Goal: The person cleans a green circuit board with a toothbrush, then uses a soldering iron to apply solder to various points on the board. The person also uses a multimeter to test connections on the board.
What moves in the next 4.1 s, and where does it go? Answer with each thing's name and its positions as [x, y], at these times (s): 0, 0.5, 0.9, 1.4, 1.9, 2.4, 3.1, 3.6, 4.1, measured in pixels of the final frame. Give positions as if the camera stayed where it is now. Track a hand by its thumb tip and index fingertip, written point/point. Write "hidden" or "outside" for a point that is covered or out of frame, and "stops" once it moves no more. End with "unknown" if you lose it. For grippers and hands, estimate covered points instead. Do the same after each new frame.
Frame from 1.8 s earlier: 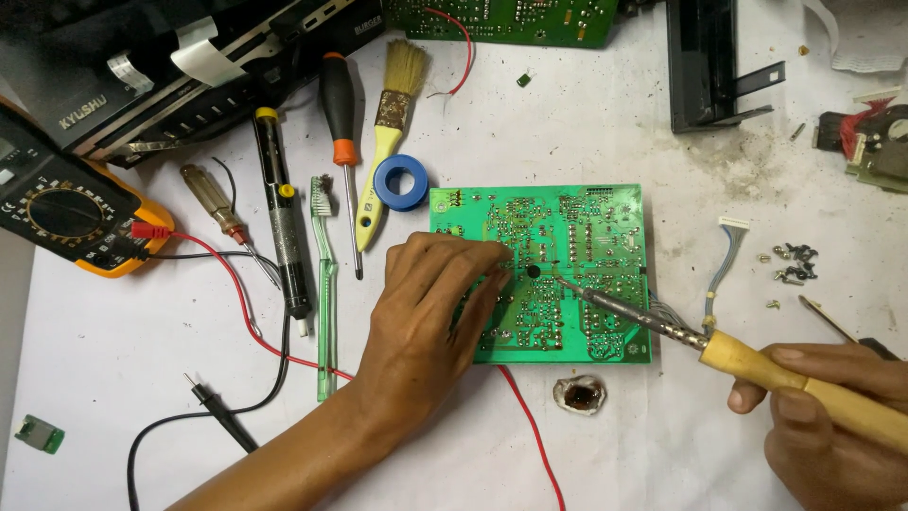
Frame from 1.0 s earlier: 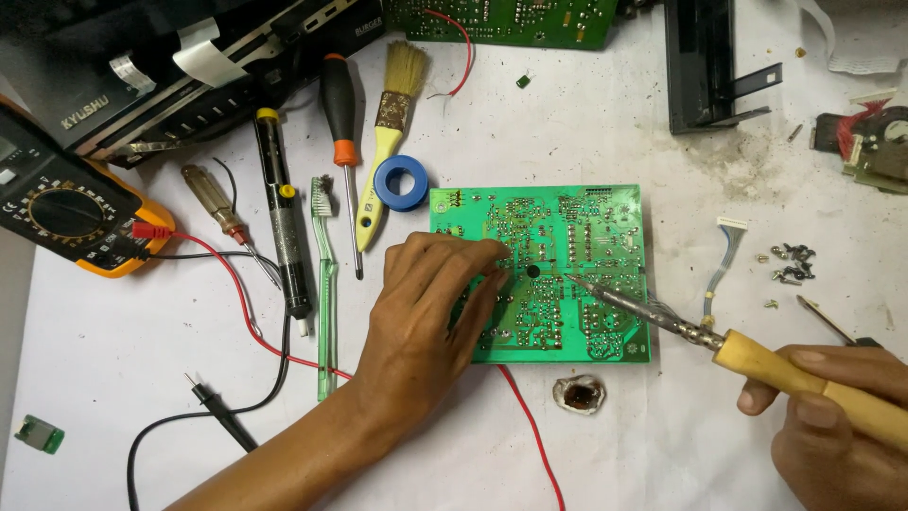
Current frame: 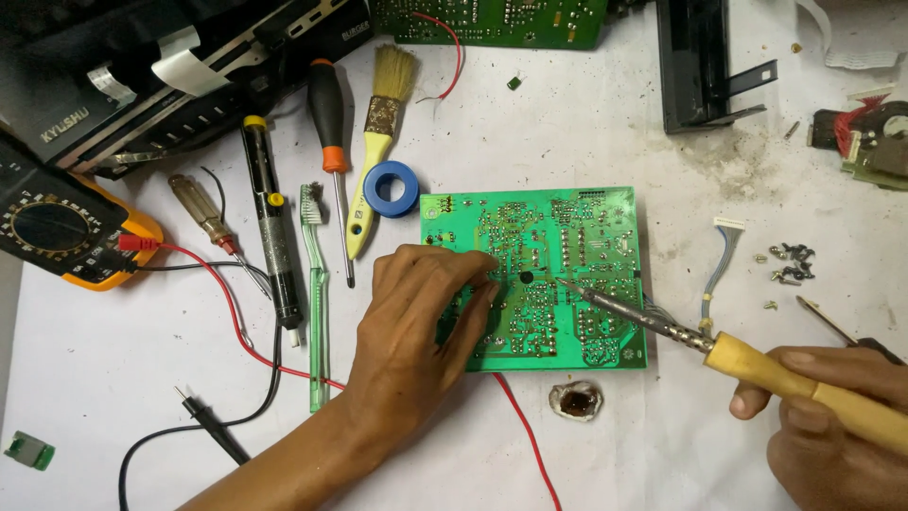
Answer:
soldering iron with wooden handle: [719, 351] [738, 348] [750, 338] [797, 300] [822, 311] [783, 358] [765, 374] [756, 384] [750, 384]
thin piece of solder wire: [518, 281] [507, 280] hidden hidden hidden hidden [558, 319] stops
left hand: [489, 285]/[489, 265] [483, 281]/[473, 257] [475, 276]/[465, 250] [462, 272]/[456, 243] [528, 324]/[524, 322] [534, 317]/[526, 303] stops
right hand: [813, 382]/[802, 366] [836, 384]/[793, 387] [854, 369]/[785, 420] [895, 341]/[871, 312] outside/[907, 321] [879, 388]/[849, 381] [868, 404]/[835, 403] [853, 410]/[844, 405] [839, 408]/[835, 408]

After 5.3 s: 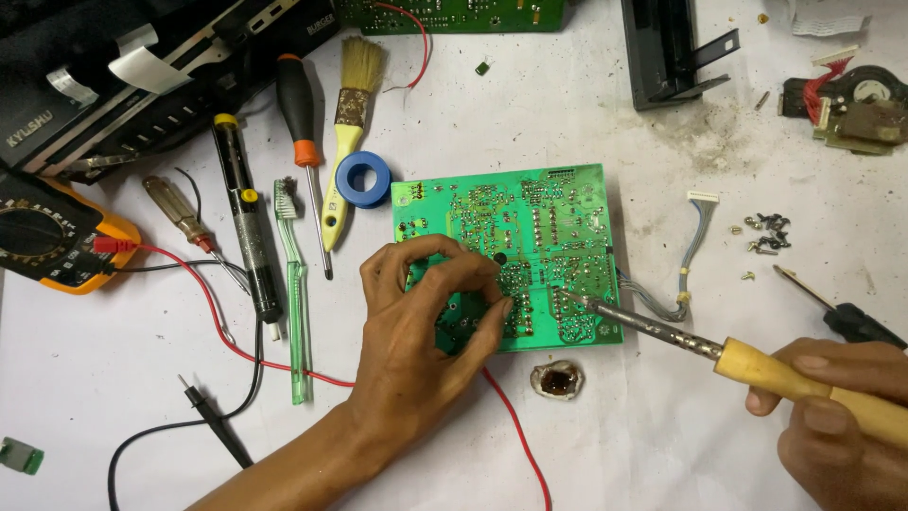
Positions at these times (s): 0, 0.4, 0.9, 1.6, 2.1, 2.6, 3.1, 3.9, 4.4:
soldering iron with wooden handle: [729, 358] [724, 361] [722, 360] [723, 357] [727, 358] [726, 358] [726, 356] [724, 357] [765, 350]
right hand: [814, 383]/[805, 376] [807, 386]/[810, 366] [797, 393]/[802, 359] [787, 404]/[803, 356] [790, 403]/[806, 344] [806, 387]/[807, 360] [803, 394]/[809, 365] [808, 389]/[805, 379] [846, 359]/[790, 387]

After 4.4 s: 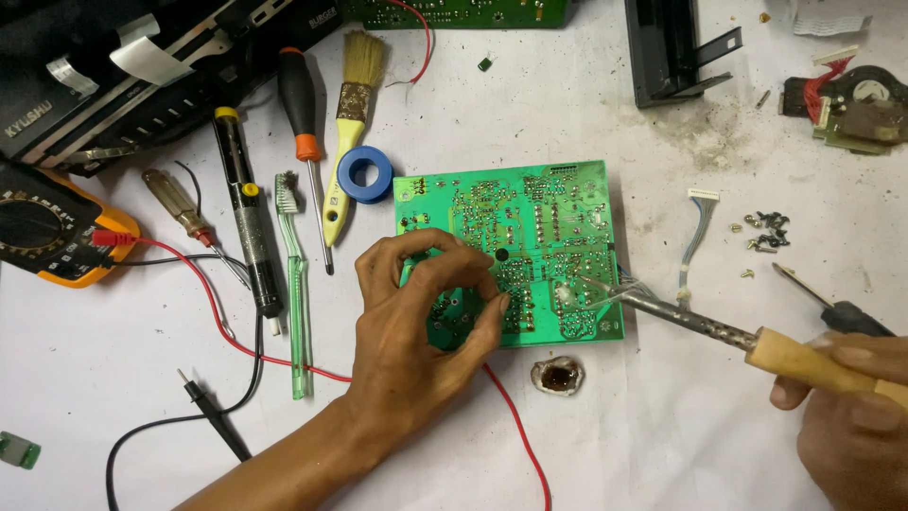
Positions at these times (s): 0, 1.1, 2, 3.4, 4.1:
soldering iron with wooden handle: [762, 348] [793, 398] [708, 423] [710, 427] [717, 429]
thin piece of solder wire: [524, 291] [519, 391] [518, 379] stops
left hand: [502, 294]/[483, 270] [502, 397]/[488, 381] [496, 398]/[477, 373] [503, 397]/[488, 374] [506, 398]/[491, 374]
right hand: [842, 357]/[786, 384] [880, 404]/[837, 451] [786, 454]/[778, 430] [795, 455]/[777, 428] [797, 466]/[781, 436]

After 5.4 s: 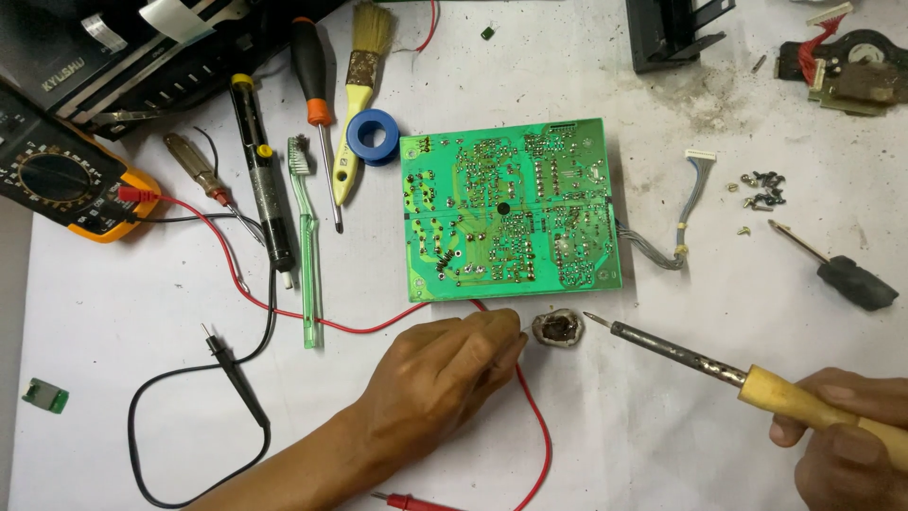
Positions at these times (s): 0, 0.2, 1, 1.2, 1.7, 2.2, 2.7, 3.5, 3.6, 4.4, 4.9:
soldering iron with wooden handle: [753, 386] [754, 385] [750, 383] [752, 382] [751, 384] [750, 384] [748, 385] [811, 344] [810, 314] [760, 305] [733, 303]
thin piece of solder wire: [529, 332] hidden hidden hidden hidden hidden [535, 338] [520, 299] [521, 283] [525, 243] [526, 240]
left hand: [515, 343]/[512, 336] [498, 342]/[521, 340] [503, 349]/[525, 366] [505, 352]/[526, 368] [503, 353]/[528, 378] [502, 353]/[530, 377] [503, 358]/[520, 360] [499, 310]/[458, 276] [499, 293]/[461, 260] [510, 253]/[474, 217] [507, 246]/[470, 224]
right hand: [828, 390]/[781, 433] [830, 391]/[781, 434] [828, 397]/[798, 421] [836, 393]/[791, 421] [827, 393]/[781, 434] [832, 392]/[783, 429] [839, 419]/[806, 405] [906, 370]/[866, 374] outside/[852, 349] [841, 344]/[805, 351] [830, 330]/[770, 376]

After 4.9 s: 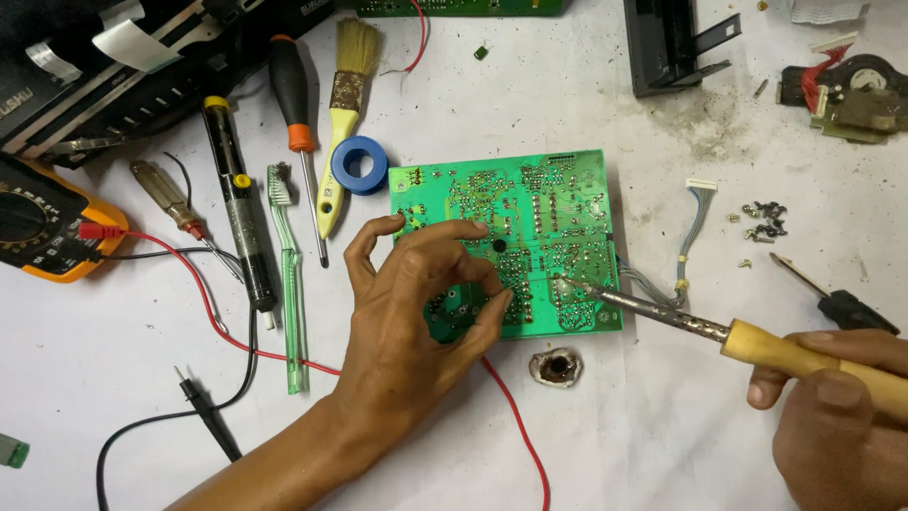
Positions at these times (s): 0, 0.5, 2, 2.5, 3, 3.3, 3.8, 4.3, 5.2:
soldering iron with wooden handle: [736, 339] [735, 341] [740, 343] [739, 346] [738, 354] [738, 353] [736, 352] [728, 352] [749, 355]
right hand: [838, 375]/[774, 417] [834, 377]/[773, 424] [852, 359]/[782, 419] [847, 380]/[781, 420] [842, 370]/[781, 426] [842, 377]/[778, 424] [844, 373]/[779, 425] [830, 369]/[777, 418] [829, 379]/[805, 387]

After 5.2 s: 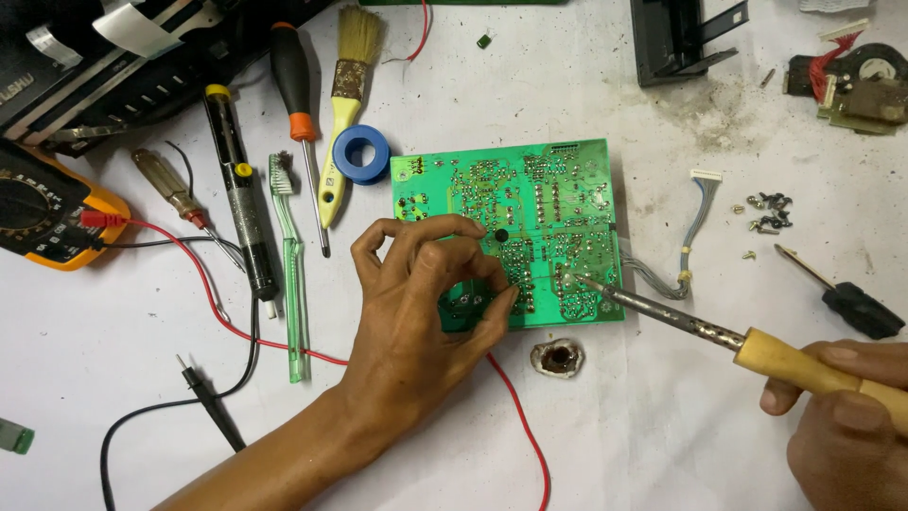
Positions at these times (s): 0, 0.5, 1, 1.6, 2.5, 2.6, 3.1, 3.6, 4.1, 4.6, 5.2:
soldering iron with wooden handle: [751, 349] [749, 348] [751, 350] [739, 347] [727, 347] [726, 347] [737, 347] [731, 341] [729, 342] [742, 350] [749, 410]
thin piece of solder wire: [533, 284] [533, 285] [532, 286] [533, 281] [534, 284] [534, 285] [530, 281] [529, 279] [529, 279] [532, 286] [527, 340]
left hand: [509, 285]/[476, 268] [511, 286]/[475, 268] [510, 287]/[480, 270] [510, 282]/[470, 262] [512, 288]/[475, 262] [511, 288]/[473, 262] [508, 283]/[468, 260] [508, 281]/[468, 259] [506, 282]/[469, 256] [508, 286]/[471, 260] [511, 341]/[481, 320]
right hand: [830, 373]/[806, 381] [818, 379]/[812, 370] [862, 379]/[835, 368] [848, 375]/[783, 417] [828, 370]/[788, 397] [827, 369]/[793, 385] [850, 373]/[781, 413] [836, 370]/[774, 422] [825, 363]/[775, 411] [851, 378]/[812, 383] [806, 439]/[814, 406]

